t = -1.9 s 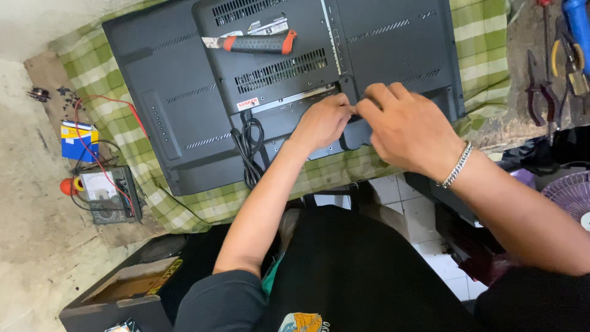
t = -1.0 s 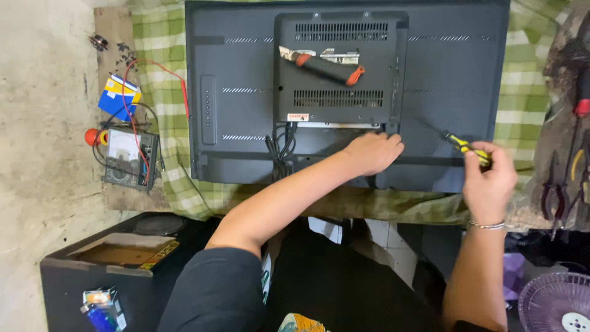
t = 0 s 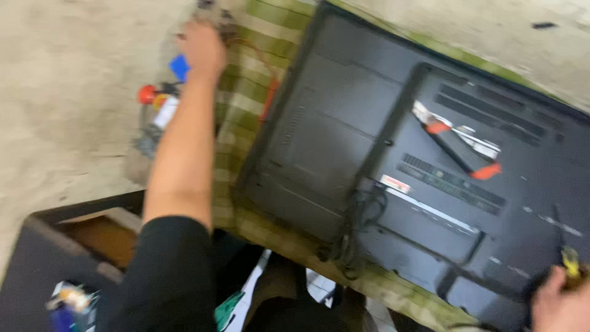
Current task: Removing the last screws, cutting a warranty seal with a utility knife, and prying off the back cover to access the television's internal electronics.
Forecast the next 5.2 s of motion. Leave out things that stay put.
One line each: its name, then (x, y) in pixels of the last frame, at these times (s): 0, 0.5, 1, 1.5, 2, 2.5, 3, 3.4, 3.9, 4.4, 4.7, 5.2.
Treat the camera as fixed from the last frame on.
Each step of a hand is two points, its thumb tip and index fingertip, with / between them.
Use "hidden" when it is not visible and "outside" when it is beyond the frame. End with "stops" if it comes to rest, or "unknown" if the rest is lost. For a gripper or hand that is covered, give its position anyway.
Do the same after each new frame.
yellow and black screwdriver: (569, 256) (557, 229) (541, 260) (559, 274) (475, 223) (452, 209) (421, 194) (427, 183) (431, 179) (425, 180) (434, 182) (444, 170)
orange and black utility knife: (454, 148) (454, 148) (456, 148) (444, 137) (381, 216) (367, 207) (363, 217) (355, 204) (352, 204) (354, 201) (363, 222) hidden
left hand: (207, 38)/(207, 30) (375, 170)/(377, 164) (522, 184)/(476, 139) (485, 155)/(465, 135) (390, 224)/(379, 225) (376, 218)/(372, 197) (386, 227)/(390, 205) (357, 212)/(384, 194) (362, 206)/(386, 190) (360, 205)/(384, 185) (378, 222)/(390, 210) (520, 273)/(536, 271)
right hand: (559, 269)/(577, 269) (579, 226)/outside (535, 276)/(553, 272) (558, 287)/(574, 276) (483, 232)/(494, 227) (461, 221)/(466, 206) (442, 184)/(459, 193) (440, 191)/(439, 175) (428, 183)/(438, 170) (436, 190)/(432, 167) (442, 189)/(435, 170) (442, 171)/(456, 157)

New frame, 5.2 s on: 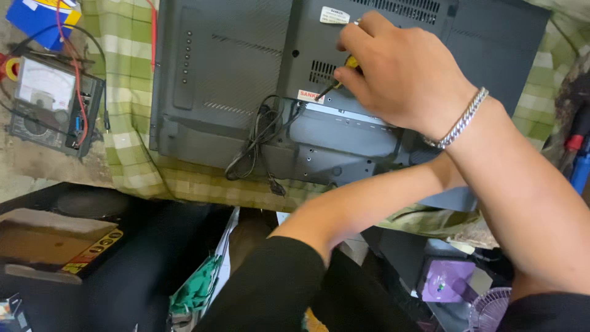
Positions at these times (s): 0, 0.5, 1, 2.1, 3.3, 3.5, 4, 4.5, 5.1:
yellow and black screwdriver: (347, 68) (357, 73) (355, 78) (491, 96) stops
orange and black utility knife: hidden hidden hidden (495, 146) (495, 146) (463, 125) (465, 136) (466, 144) (436, 140)
left hand: (447, 158)/(459, 152) (406, 184)/(415, 168) (406, 200)/(431, 178) (321, 120)/(313, 108) (302, 99)/(317, 104) stops
right hand: (340, 67)/(351, 48) (344, 69)/(367, 45) (368, 87)/(365, 60) (387, 129)/(402, 102) (432, 98)/(435, 85) (445, 128)/(466, 110) (508, 90)/(520, 82) (465, 136)/(486, 138) (426, 146)/(450, 115)

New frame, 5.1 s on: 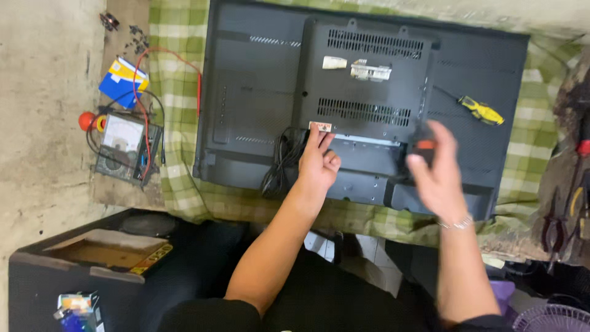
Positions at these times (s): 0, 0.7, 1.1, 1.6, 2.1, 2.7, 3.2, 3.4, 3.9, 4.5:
orange and black utility knife: (424, 149) (373, 150) (370, 148) (374, 145) (369, 144) (367, 148) (362, 147) (353, 139) (436, 151) (458, 127)
left hand: (312, 124)/(327, 131) (312, 123)/(327, 129) (313, 124)/(327, 129) (313, 124)/(327, 131) (313, 124)/(328, 130) (313, 124)/(327, 129) (314, 128)/(325, 132) (319, 142)/(323, 137) (316, 133)/(318, 128) (128, 56)/(122, 57)
right hand: (419, 156)/(435, 128) (347, 150)/(340, 138) (345, 148)/(336, 135) (346, 144)/(339, 135) (345, 144)/(338, 131) (346, 147)/(329, 132) (341, 148)/(328, 125) (345, 137)/(335, 110) (432, 146)/(441, 119) (455, 128)/(468, 111)

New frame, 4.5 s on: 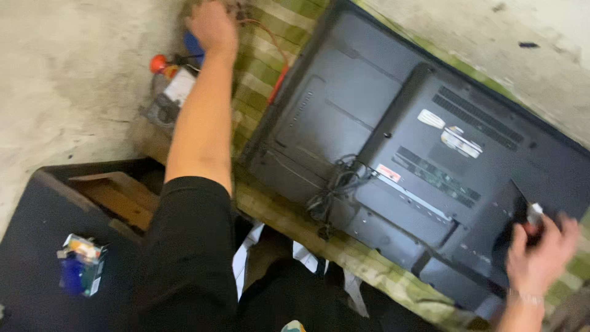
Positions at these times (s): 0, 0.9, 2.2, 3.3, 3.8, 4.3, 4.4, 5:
yellow and black screwdriver: (524, 197) (560, 260) (565, 282) stops
orange and black utility knife: (529, 232) hidden (544, 309) stops
black power cord: (337, 189) (368, 187) (414, 200) (408, 195) (409, 195) (405, 202) (405, 204) (402, 215)
left hand: (227, 13)/(221, 11) (362, 213)/(350, 193) (432, 252)/(408, 185) (410, 210)/(406, 186) (410, 200)/(405, 179) (416, 212)/(417, 190) (412, 210)/(413, 189) (412, 240)/(405, 203)
right hand: (519, 228)/(541, 218) (556, 269)/outside (439, 216)/(424, 241) (412, 198)/(415, 215) (422, 210)/(426, 208) (427, 201)/(430, 201) (429, 200)/(433, 202) (520, 215)/(525, 217)

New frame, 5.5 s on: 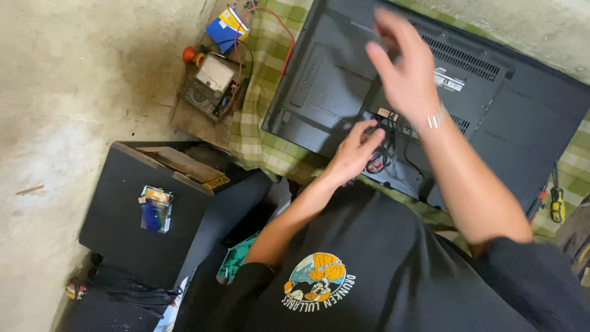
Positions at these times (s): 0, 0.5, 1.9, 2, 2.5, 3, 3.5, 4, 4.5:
black power cord: (383, 148) (427, 177) (357, 151) (351, 155) (373, 161) (385, 175) (396, 188) (419, 193) (419, 193)
black television back cover: (426, 120) (426, 120) (426, 120) (426, 120) (426, 120) (427, 126) (433, 141) (446, 145) (439, 151)
red multimeter probe with lead: (287, 59) (287, 59) (278, 121) (276, 131) hidden hidden hidden hidden hidden
left hand: (381, 134)/(377, 125) (384, 99)/(390, 77) (277, 176)/(254, 171) (288, 167)/(270, 154) (348, 185)/(345, 150) (367, 215)/(358, 208) (414, 216)/(410, 178) (330, 195)/(359, 149) (344, 201)/(344, 162)
right hand: (374, 47)/(378, 30) (423, 161)/(430, 170) (347, 182)/(348, 160) (346, 183)/(343, 155) (437, 215)/(465, 182) (444, 221)/(470, 193) (442, 245)/(473, 221) (461, 262)/(492, 229) (463, 254)/(482, 206)

